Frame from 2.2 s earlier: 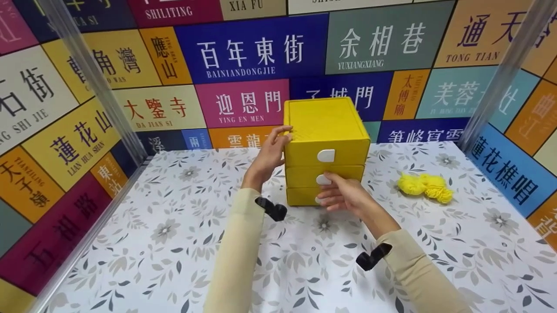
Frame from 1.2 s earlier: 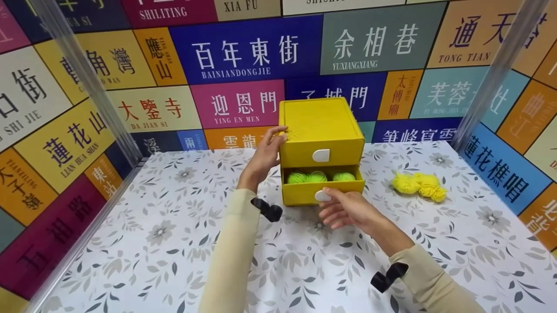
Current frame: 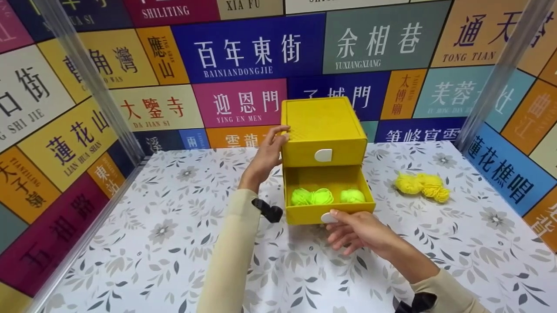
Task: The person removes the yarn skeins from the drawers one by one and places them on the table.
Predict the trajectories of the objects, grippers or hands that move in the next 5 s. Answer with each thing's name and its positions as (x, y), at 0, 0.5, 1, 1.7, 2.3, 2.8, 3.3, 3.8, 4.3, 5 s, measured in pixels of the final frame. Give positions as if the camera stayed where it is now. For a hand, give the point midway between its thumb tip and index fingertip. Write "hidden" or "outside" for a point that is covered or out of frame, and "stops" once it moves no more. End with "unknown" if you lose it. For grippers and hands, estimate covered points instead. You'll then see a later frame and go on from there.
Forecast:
long lime green yarn skein: (312, 197) (312, 197) (312, 197) (312, 197) (312, 197) (308, 206) (308, 206) (318, 195) (345, 191) (396, 182)
right hand: (334, 218) (333, 226) (334, 229) (333, 208) (316, 193) (311, 202) (312, 203) (320, 189) (347, 182) (397, 172)

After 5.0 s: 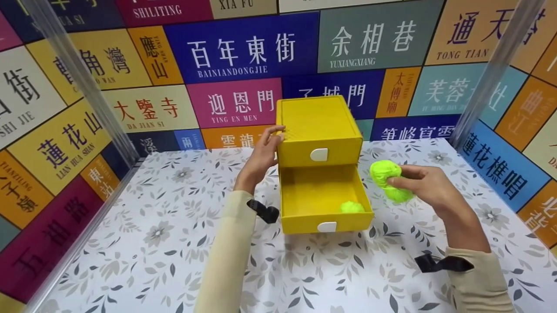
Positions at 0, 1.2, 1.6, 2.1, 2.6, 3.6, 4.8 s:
long lime green yarn skein: (391, 181) (411, 202) stops
small lime green yarn ball: (352, 208) (352, 208) (352, 208) (352, 208) (352, 208) (351, 210) (337, 191)
right hand: (392, 170) (417, 190) (414, 192) (406, 176) (375, 174) (337, 198) (335, 189)

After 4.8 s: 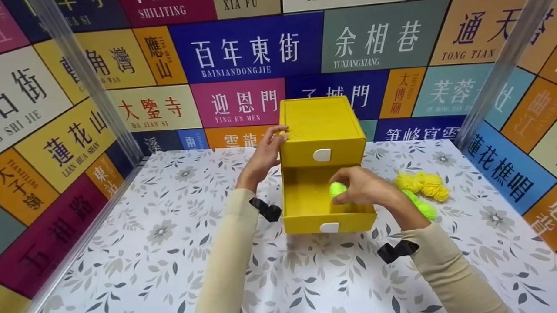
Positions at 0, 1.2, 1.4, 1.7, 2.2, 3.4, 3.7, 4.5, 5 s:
small lime green yarn ball: (339, 191) (393, 176) (399, 177) (413, 173) (442, 178) (445, 206) stops
right hand: (337, 189) (394, 166) (401, 165) (416, 164) (441, 168) (447, 194) (442, 183) (381, 169) (362, 178)

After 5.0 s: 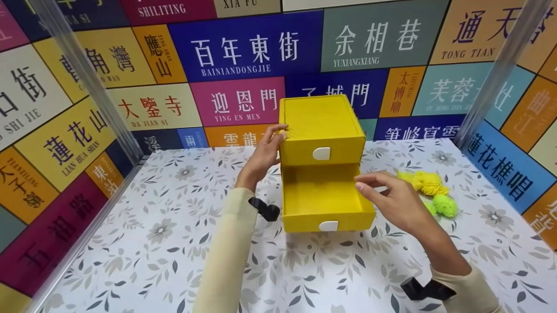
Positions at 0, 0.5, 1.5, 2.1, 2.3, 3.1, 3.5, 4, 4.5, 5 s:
yellow plastic drawer with white tab: (326, 201) (326, 201) (327, 201) (326, 200) (325, 197) (324, 188) (322, 186) (322, 183) (320, 179) (321, 174)
right hand: (361, 177) (353, 202) (332, 226) (329, 221) (329, 216) (327, 199) (327, 194) (326, 189) (324, 180) (323, 175)

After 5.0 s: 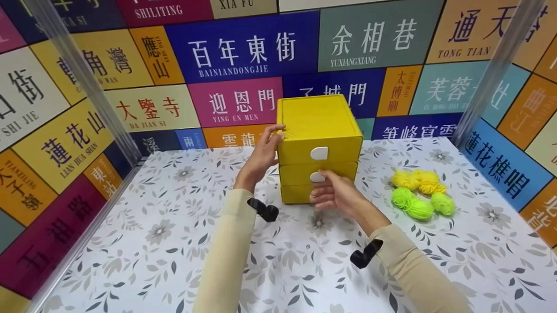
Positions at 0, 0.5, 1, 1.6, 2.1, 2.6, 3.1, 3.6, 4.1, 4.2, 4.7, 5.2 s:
yellow plastic drawer with white tab: (316, 195) (316, 195) (316, 195) (316, 193) (316, 194) (317, 198) (318, 203) (321, 208) (321, 213) (322, 215) (323, 220) (325, 222)
right hand: (321, 174) (321, 174) (334, 189) (326, 193) (321, 196) (322, 202) (325, 211) (327, 221) (328, 233) (329, 236) (330, 247) (333, 252)

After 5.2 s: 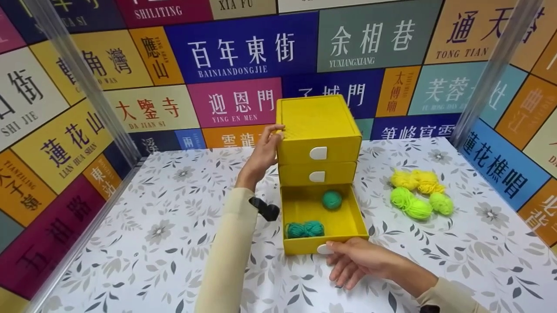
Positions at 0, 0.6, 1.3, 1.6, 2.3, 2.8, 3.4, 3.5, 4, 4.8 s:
long teal yarn skein: (305, 230) (305, 230) (305, 230) (299, 230) (303, 228) (325, 214) (360, 208) (368, 208) (399, 205) (420, 225)
right hand: (332, 252) (323, 225) (310, 219) (308, 225) (312, 223) (332, 207) (368, 201) (376, 200) (407, 197) (425, 218)

